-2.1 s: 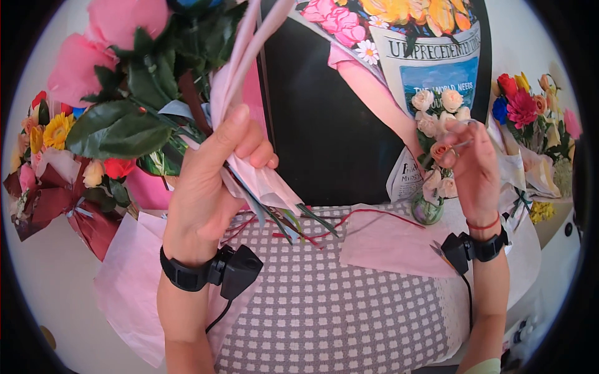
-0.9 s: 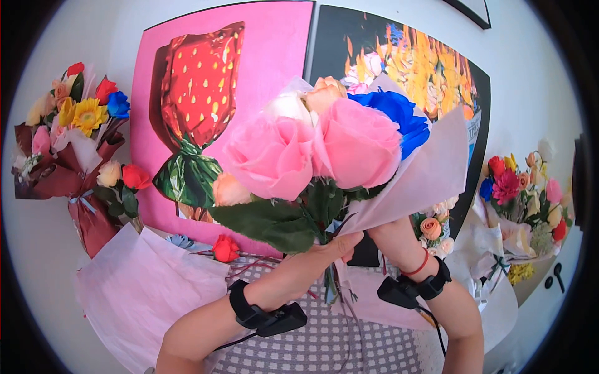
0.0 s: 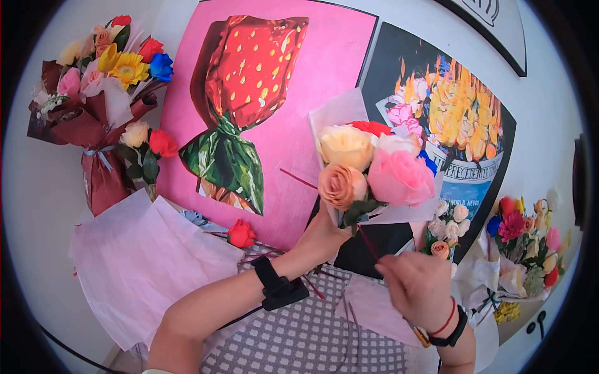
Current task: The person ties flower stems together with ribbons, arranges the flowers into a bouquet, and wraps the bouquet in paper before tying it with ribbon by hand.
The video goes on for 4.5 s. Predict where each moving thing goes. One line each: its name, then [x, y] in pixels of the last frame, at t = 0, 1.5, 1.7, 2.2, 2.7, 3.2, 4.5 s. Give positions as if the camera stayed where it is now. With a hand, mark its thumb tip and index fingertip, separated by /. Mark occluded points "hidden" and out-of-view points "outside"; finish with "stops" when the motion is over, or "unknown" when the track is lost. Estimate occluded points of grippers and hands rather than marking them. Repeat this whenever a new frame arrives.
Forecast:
rose bouquet in pale pink paper: [370, 182] [407, 203] [413, 212] [402, 208] [404, 194] [382, 197] [368, 217]
thin red ribbon: [365, 238] [380, 269] [385, 271] [380, 256] [400, 257] [382, 251] hidden
left hand: [358, 227]/[344, 202] [412, 274]/[399, 290] [417, 282]/[405, 286] [396, 265]/[386, 267] [396, 255]/[402, 267] [379, 252]/[374, 255] [348, 262]/[359, 243]
right hand: [384, 272]/[383, 264] [376, 275]/[368, 268] [390, 271]/[382, 268] [400, 254]/[393, 256] [403, 267]/[399, 263] [395, 263]/[388, 256] [388, 272]/[391, 256]

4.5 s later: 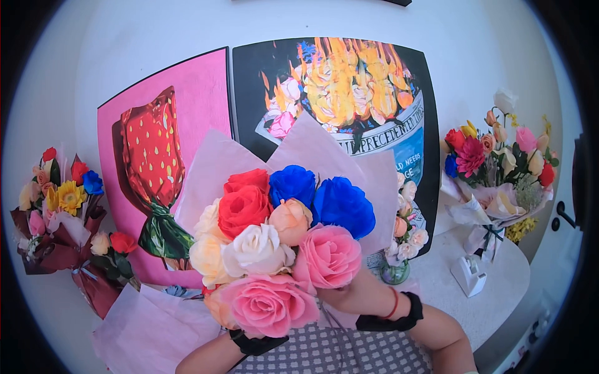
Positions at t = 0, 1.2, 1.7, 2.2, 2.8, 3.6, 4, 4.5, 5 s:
rose bouquet in pale pink paper: [285, 238] [302, 244] [295, 239] [324, 262] [325, 251] [315, 238] [314, 235] [301, 230] [303, 231]
right hand: [310, 285]/[309, 269] [392, 214]/[387, 199] [385, 219]/[377, 209] [379, 198]/[377, 189] [377, 185]/[375, 181] [387, 186]/[387, 163] [389, 188]/[387, 179] [402, 202]/[388, 196] [322, 304]/[323, 285]

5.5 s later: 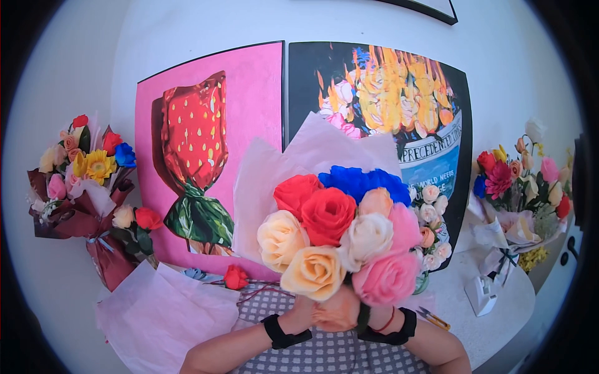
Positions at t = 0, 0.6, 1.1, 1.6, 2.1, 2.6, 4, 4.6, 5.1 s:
rose bouquet in pale pink paper: [337, 229] [328, 233] [331, 234] [326, 235] [335, 237] [292, 207] [333, 250] [339, 289] [337, 305]
thin red ribbon: hidden hidden hidden hidden hidden [343, 253] [326, 303] [325, 320] [305, 323]
left hand: [322, 284]/[329, 274] [331, 294]/[332, 284] [313, 284]/[330, 273] [306, 288]/[324, 280] [313, 290]/[328, 280] [336, 262]/[330, 252] [342, 313]/[347, 309] [337, 337]/[330, 340] [324, 352]/[321, 340]
right hand: [327, 301]/[331, 277] [335, 287]/[342, 263] [342, 291]/[352, 256] [339, 298]/[341, 274] [348, 290]/[346, 267] [352, 265]/[359, 242] [348, 311]/[361, 311] [340, 331]/[351, 332] [312, 350]/[320, 343]

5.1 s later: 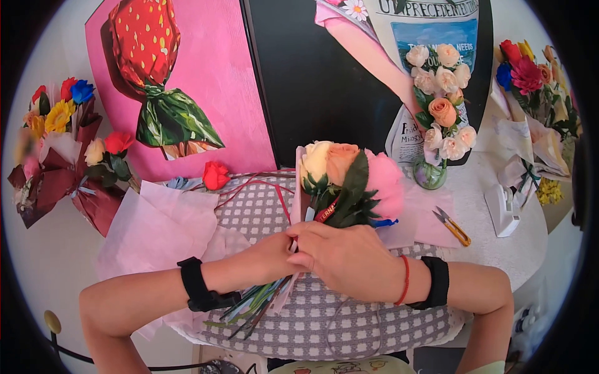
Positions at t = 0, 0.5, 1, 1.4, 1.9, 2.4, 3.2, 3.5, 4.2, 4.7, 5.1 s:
rose bouquet in pale pink paper: [337, 198] [343, 194] [344, 191] [341, 194] [341, 194] [341, 194] [341, 194] [344, 197] [368, 191] stops
thin red ribbon: [290, 225] [291, 223] [294, 228] [301, 235] [312, 237] [316, 245] [317, 245] [312, 247] [321, 244] [335, 239] [334, 241]
left hand: [318, 268]/[316, 248] [287, 228]/[293, 222] [290, 220]/[294, 225] [279, 218]/[279, 224] [289, 228]/[291, 228] [284, 220]/[277, 225] [275, 224]/[270, 229] [276, 231]/[270, 237] [320, 218]/[316, 222] [325, 229]/[333, 233] [328, 225]/[329, 234]
right hand: [298, 266]/[310, 256] [297, 250]/[309, 243] [301, 246]/[300, 234] [317, 264]/[326, 260] [320, 259]/[336, 254] [338, 267]/[351, 261] [341, 258]/[349, 259] [328, 257]/[334, 256] [328, 238]/[330, 244] [332, 206]/[331, 212] [338, 210]/[343, 211]

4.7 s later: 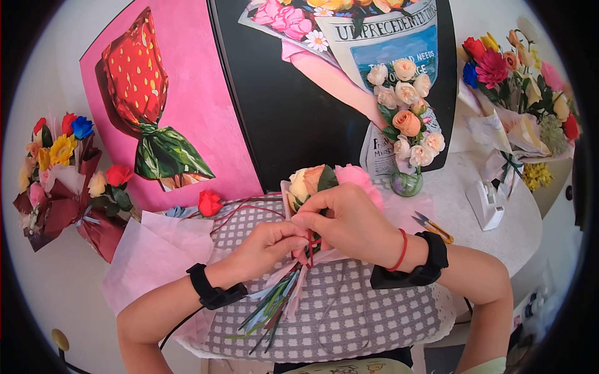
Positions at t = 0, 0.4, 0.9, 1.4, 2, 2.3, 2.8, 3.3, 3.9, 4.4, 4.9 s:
left hand: [303, 241]/[311, 244] [304, 238]/[308, 245] [302, 237]/[308, 242] [306, 249]/[315, 246] [296, 248]/[302, 244] [282, 255]/[286, 253] [293, 246]/[293, 245] [306, 248]/[305, 251] [309, 251]/[308, 252] [313, 256]/[313, 254] [310, 256]/[317, 258]
right hand: [302, 220]/[304, 226] [305, 223]/[313, 223] [320, 249]/[325, 248] [328, 244]/[328, 243] [340, 247]/[334, 240] [359, 250]/[354, 243] [328, 265]/[332, 265] [331, 262]/[337, 261] [323, 263]/[325, 262] [312, 240]/[317, 244] [322, 241]/[324, 244]

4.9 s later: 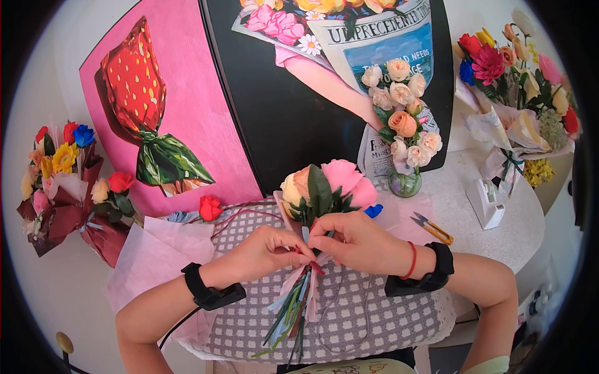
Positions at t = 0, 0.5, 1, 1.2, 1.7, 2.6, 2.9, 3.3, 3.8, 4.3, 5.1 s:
rose bouquet in pale pink paper: [322, 206] [322, 206] [322, 206] [322, 206] [322, 206] [326, 210] [326, 190] [255, 79] [286, 117] [293, 124] [259, 101]
thin red ribbon: [312, 262] [308, 261] [308, 256] [310, 258] [312, 258] [313, 259] [301, 248] [284, 170] [285, 226] hidden hidden
left hand: [306, 259]/[313, 261] [294, 262]/[307, 252] [290, 262]/[293, 256] [290, 260]/[295, 253] [276, 265]/[285, 262] [306, 250]/[313, 268] [288, 236]/[302, 250] [266, 158]/[268, 140] [288, 192]/[282, 171] [261, 190]/[256, 167] [170, 154]/[173, 166]
right hand: [317, 244]/[319, 247] [322, 249]/[313, 242] [320, 252]/[320, 249] [324, 252]/[326, 247] [347, 255]/[353, 251] [335, 298]/[340, 277] [322, 296]/[326, 267] [266, 198]/[282, 149] [281, 206]/[287, 189] [290, 212]/[280, 190] [288, 184]/[298, 157]

